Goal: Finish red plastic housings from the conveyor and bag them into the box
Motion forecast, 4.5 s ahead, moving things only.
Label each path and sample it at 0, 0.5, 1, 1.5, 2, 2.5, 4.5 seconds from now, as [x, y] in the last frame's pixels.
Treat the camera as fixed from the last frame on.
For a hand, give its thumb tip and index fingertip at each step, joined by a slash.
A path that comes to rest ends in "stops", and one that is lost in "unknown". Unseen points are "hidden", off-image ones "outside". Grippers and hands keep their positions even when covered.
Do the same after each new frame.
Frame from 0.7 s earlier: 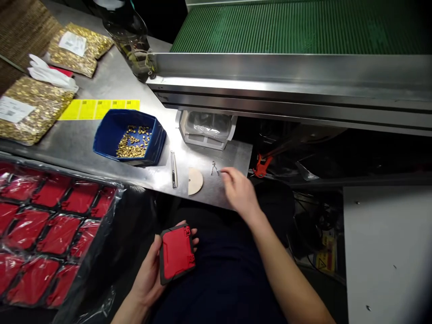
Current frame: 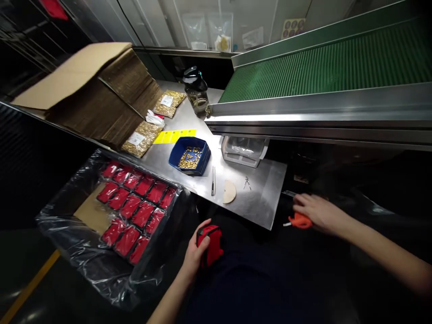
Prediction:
red and black plastic housing: [211, 244] [216, 243] [224, 246] [230, 235] [234, 232] [246, 232] [261, 204]
orange air blow gun: [300, 221] [248, 257] [255, 236] [294, 223] [295, 183] [301, 183] [303, 185]
left hand: [212, 234]/[211, 221] [215, 242]/[215, 222] [221, 265]/[233, 221] [229, 227]/[228, 211] [233, 223]/[228, 213] [245, 219]/[242, 211] [256, 134]/[251, 133]
right hand: [308, 217]/[298, 215] [260, 265]/[261, 262] [261, 245]/[266, 242] [294, 217]/[283, 210] [299, 182]/[299, 176] [309, 189]/[310, 179] [279, 231]/[275, 236]

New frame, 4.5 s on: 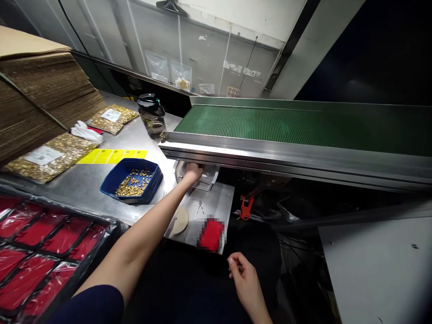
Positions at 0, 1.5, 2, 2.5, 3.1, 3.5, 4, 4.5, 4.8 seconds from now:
red and black plastic housing: [212, 235] [212, 235] [212, 235] [212, 274] [219, 283] [230, 264] [227, 257] [223, 252] [221, 248]
small clear plastic bag: hidden [170, 295] [189, 282] [200, 266] [212, 257] [223, 242] [219, 238] [216, 236] [216, 234]
left hand: [210, 165]/[206, 163] [163, 295]/[161, 296] [182, 276]/[169, 302] [199, 252]/[184, 279] [215, 269]/[203, 276] [210, 268]/[215, 267] [213, 252]/[216, 256] [211, 254]/[212, 247] [212, 232]/[213, 230]
right hand: [230, 260]/[227, 267] [176, 279]/[180, 269] [213, 241]/[210, 244] [219, 296]/[219, 290] [222, 302]/[222, 306] [230, 280]/[229, 267] [227, 270]/[228, 271] [224, 267]/[225, 264] [223, 265]/[222, 262]

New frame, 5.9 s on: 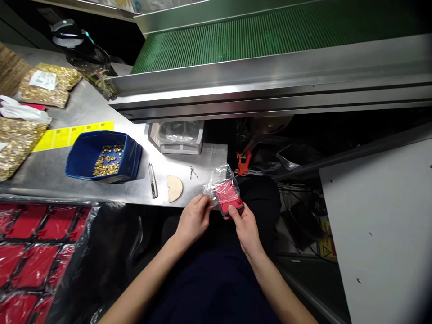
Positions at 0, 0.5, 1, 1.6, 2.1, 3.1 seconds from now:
red and black plastic housing: [228, 196] [225, 197] [222, 197] [218, 200] [216, 193] [205, 238]
small clear plastic bag: [222, 185] [218, 189] [215, 193] [215, 194] [214, 194] [205, 238]
left hand: [211, 206]/[211, 210] [210, 203]/[209, 201] [208, 210]/[210, 209] [216, 199]/[217, 200] [202, 188]/[201, 195] [206, 234]/[205, 199]

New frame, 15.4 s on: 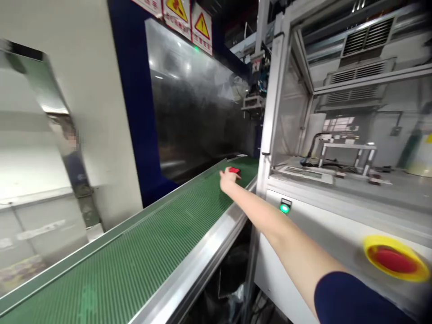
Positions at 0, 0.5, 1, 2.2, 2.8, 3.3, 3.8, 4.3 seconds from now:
red and black plastic housing: [234, 172] [212, 177] outside hidden hidden hidden hidden hidden
right hand: [217, 181]/[217, 174] [205, 181]/[208, 176] unknown

